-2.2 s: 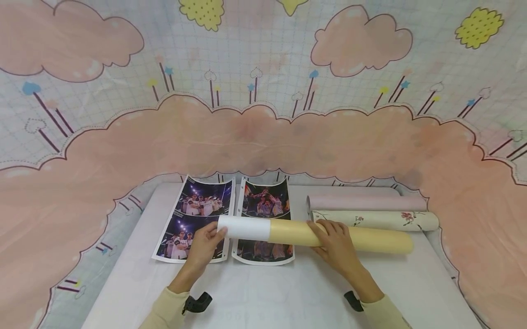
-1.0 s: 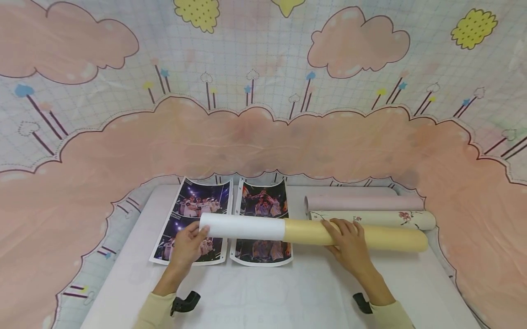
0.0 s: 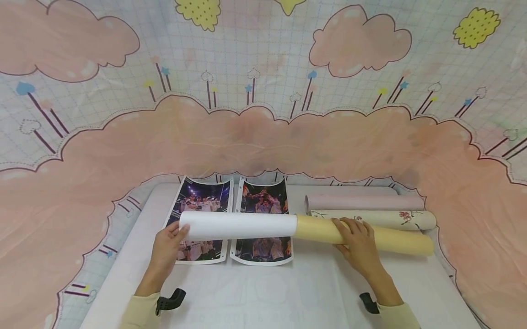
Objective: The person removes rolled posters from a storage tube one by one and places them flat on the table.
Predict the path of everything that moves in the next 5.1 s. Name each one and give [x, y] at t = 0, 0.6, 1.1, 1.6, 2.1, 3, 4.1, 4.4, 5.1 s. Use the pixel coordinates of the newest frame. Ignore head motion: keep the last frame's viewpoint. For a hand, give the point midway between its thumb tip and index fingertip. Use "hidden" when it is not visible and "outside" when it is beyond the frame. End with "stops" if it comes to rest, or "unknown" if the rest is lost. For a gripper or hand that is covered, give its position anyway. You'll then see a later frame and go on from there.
World Champions poster with white back: [239, 226] [222, 216] [224, 216] [225, 218] [224, 220] [238, 215] [288, 208] [292, 207] [280, 190]
yellow storage tube: [366, 236] [375, 242] [380, 240] [378, 231] [375, 223] [372, 218] stops
cream floral tube: [372, 218] [372, 218] [372, 218] [369, 212] [365, 202] stops
pale pink tube: [365, 202] [365, 202] [365, 202] [363, 196] [359, 187] stops
left hand: [182, 221] [164, 219] [165, 218] [166, 219] [165, 221] [178, 216] [227, 202] [222, 198] [251, 212]
right hand: [328, 233] [339, 239] [342, 240] [341, 231] [338, 221] [326, 207] [286, 217] [293, 211] [301, 203]

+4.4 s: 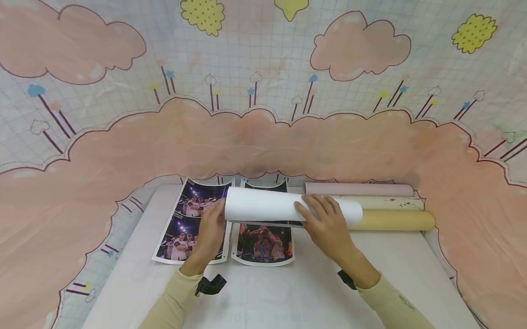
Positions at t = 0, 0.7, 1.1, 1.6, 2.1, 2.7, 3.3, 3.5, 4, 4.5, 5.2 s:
World Champions poster with white back: [293, 207] [281, 191] [277, 195] [278, 204] [280, 212] [280, 220] [283, 228] [282, 228] [282, 232] [284, 226] [271, 208]
left hand: [224, 198] [253, 212] [263, 210] [248, 209] [241, 213] [242, 217] [239, 220] [238, 220] [239, 222] [240, 222] [229, 213]
right hand: [294, 212] [302, 204] [297, 209] [307, 210] [304, 219] [308, 219] [315, 220] [315, 221] [311, 231] [314, 221] [329, 214]

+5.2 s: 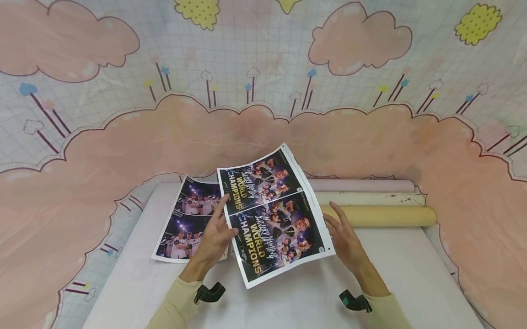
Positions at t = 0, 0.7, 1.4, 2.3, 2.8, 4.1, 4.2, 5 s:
World Champions poster with white back: [270, 206] [265, 190] [286, 207] [296, 234] [313, 234] [364, 254] stops
left hand: [227, 211] [230, 211] [207, 206] [239, 221] [255, 224] [312, 253] [314, 254] [319, 256]
right hand: [328, 211] [304, 219] [332, 216] [342, 227] [356, 233] [397, 243] stops

